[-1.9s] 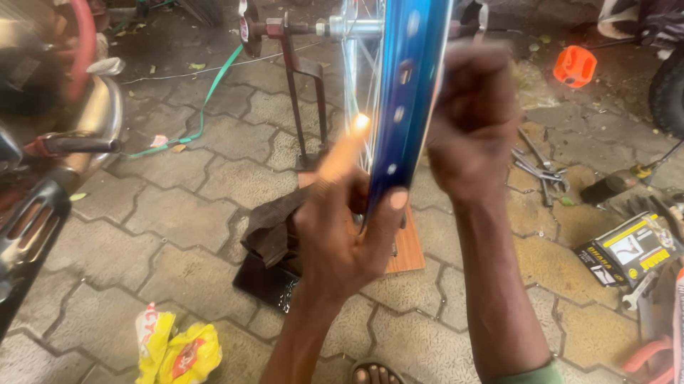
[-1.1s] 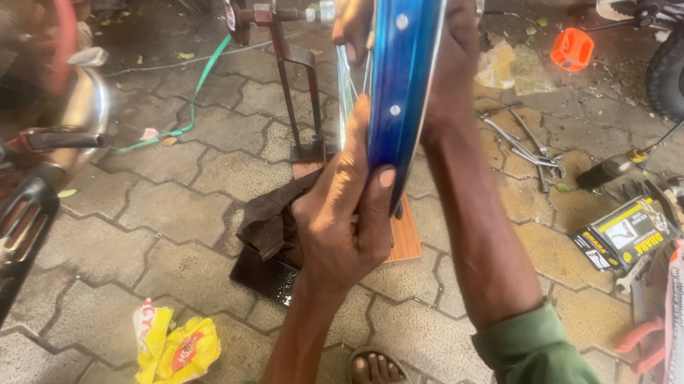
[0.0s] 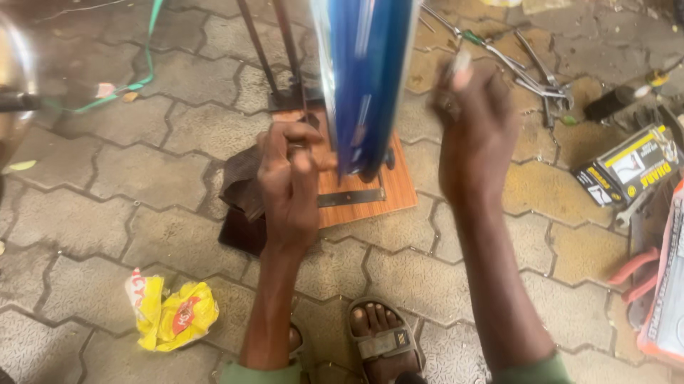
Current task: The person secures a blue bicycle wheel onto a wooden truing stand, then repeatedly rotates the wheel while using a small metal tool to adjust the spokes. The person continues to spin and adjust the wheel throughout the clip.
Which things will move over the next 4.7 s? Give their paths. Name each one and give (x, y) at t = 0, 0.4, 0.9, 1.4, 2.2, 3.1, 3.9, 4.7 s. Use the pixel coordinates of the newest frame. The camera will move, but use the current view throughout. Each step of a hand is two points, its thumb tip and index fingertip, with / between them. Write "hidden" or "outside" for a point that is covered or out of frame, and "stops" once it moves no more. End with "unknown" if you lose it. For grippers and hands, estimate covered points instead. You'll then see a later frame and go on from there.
blue bicycle wheel: (363, 64) (333, 92) (344, 97) (358, 105) (338, 135) (342, 126) (326, 107) (329, 112)
small round metal spoke wrench: (461, 64) (398, 193) (398, 195) (396, 196) (388, 200) (388, 198) (391, 199) (416, 176)
left hand: (314, 142)/(339, 145) (290, 147)/(314, 135) (328, 190)/(325, 146) (310, 172)/(327, 140) (279, 193)/(298, 178) (319, 189)/(316, 169) (351, 180)/(337, 168) (352, 182)/(338, 173)
right hand: (450, 80)/(439, 85) (383, 201)/(393, 202) (381, 201)/(391, 203) (382, 201)/(390, 205) (373, 205)/(381, 206) (372, 204)/(380, 207) (376, 206)/(384, 208) (408, 174)/(397, 180)

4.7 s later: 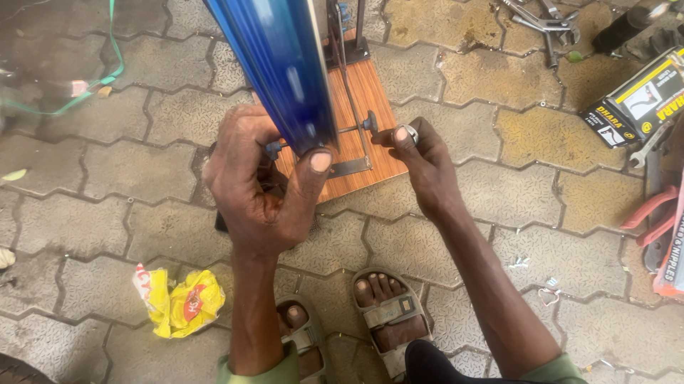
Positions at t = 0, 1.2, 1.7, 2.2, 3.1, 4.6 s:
blue bicycle wheel: (280, 64) (282, 67) (285, 68) (286, 68) (276, 52) (256, 8)
small round metal spoke wrench: (410, 134) (410, 146) (410, 149) (409, 151) (407, 150) (378, 96)
left hand: (321, 149)/(305, 141) (318, 146)/(305, 136) (319, 138)/(309, 136) (311, 143)/(305, 141) (311, 152)/(311, 135) (325, 157)/(315, 120)
right hand: (401, 134)/(390, 142) (398, 145)/(396, 156) (398, 148)/(396, 159) (396, 151)/(394, 161) (396, 152)/(393, 160) (370, 116)/(379, 83)

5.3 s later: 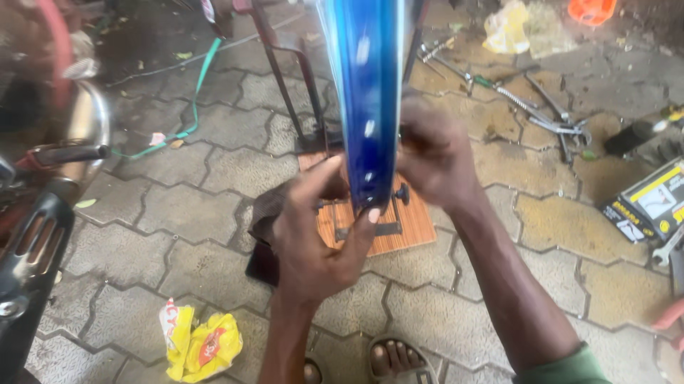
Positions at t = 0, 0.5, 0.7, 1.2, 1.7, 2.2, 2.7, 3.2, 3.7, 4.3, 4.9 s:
blue bicycle wheel: (366, 85) (364, 55) (366, 55) (364, 53) (364, 60) (368, 61) (374, 59) (371, 70) stops
small round metal spoke wrench: (374, 112) (328, 39) (333, 40) (330, 40) (327, 40) hidden hidden hidden hidden hidden hidden
left hand: (364, 206)/(339, 172) (366, 182)/(329, 128) (366, 181)/(332, 124) (361, 179)/(332, 125) (362, 173)/(335, 117) (362, 175)/(348, 126) (365, 176)/(371, 149) (363, 171)/(364, 137) (367, 163)/(359, 129) (365, 160)/(357, 127) (366, 147)/(354, 111)
right hand: (367, 142)/(361, 123) (355, 41)/(335, 53) (370, 27)/(348, 41) (337, 57)/(315, 38) (331, 57)/(337, 55) (377, 12)/(377, 25) (333, 42)/(330, 19) outside/(383, 8) (362, 1)/(354, 29) (321, 28)/outside (386, 4)/outside

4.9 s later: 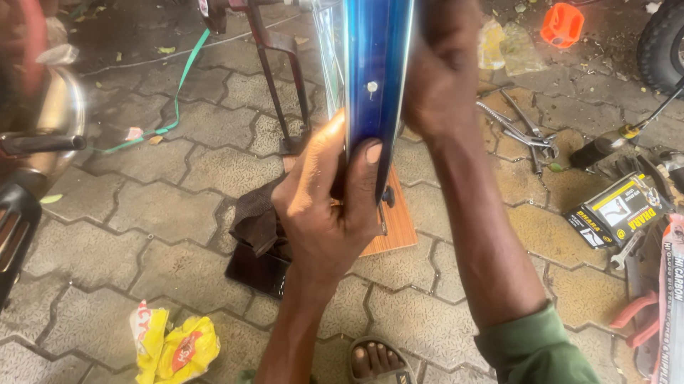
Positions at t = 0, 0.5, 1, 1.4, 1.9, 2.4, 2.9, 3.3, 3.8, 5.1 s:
blue bicycle wheel: (370, 70) (370, 70) (369, 72) (374, 77) (371, 83) (375, 135) (367, 163) (356, 178) (351, 184) (356, 146)
small round metal spoke wrench: hidden hidden hidden hidden hidden (436, 156) (396, 230) (395, 228) (395, 229) (412, 227)
left hand: (366, 146)/(354, 112) (365, 152)/(344, 108) (360, 152)/(332, 98) (365, 148)/(339, 92) (354, 155)/(337, 97) (343, 209)/(347, 170) (286, 189)/(313, 174) (302, 208)/(317, 185) (316, 223)/(326, 196) (354, 214)/(345, 204)
right hand: (386, 14)/outside (360, 60)/(348, 32) (338, 88)/(329, 55) (349, 91)/(341, 79) (371, 44)/(369, 57) (417, 161)/(421, 158) (380, 233)/(389, 234) (378, 232)/(390, 236) (378, 234)/(389, 236) (400, 232)/(402, 235)

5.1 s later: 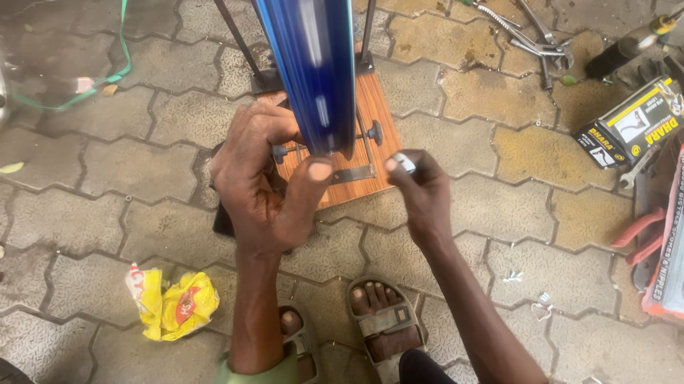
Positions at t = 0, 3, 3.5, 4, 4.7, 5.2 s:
blue bicycle wheel: (312, 64) hidden hidden hidden (382, 42) (382, 42)
small round metal spoke wrench: (404, 163) (409, 184) (409, 184) (409, 184) (410, 186) (404, 180)

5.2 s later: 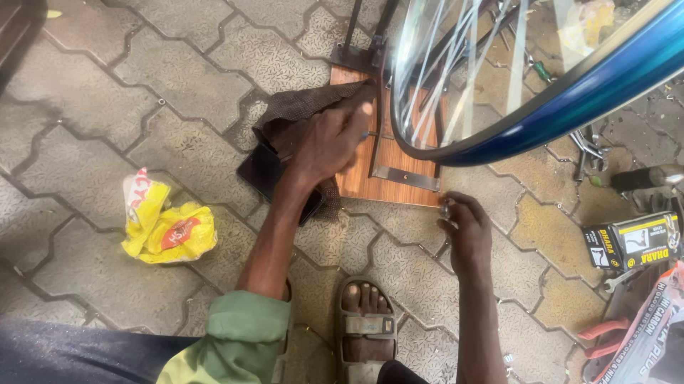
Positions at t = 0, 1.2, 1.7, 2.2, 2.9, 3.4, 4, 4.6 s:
blue bicycle wheel: (524, 77) (536, 89) (537, 77) (555, 105) (564, 78) (512, 38) (472, 36) outside
small round metal spoke wrench: (446, 209) (428, 201) (425, 198) (429, 196) (443, 191) (507, 137) (511, 132) hidden
left hand: (360, 109)/(352, 145) (549, 79)/(541, 32) (578, 85)/(595, 40) (542, 48)/(563, 25) (594, 35)/(614, 19) (428, 111)/(450, 103) (386, 169)/(418, 127) (476, 140)/(485, 113)
right hand: (452, 206)/(446, 195) (440, 193)/(427, 188) (440, 191)/(427, 188) (444, 190)/(433, 183) (457, 185)/(449, 175) (482, 152)/(534, 113) (489, 149)/(540, 106) outside

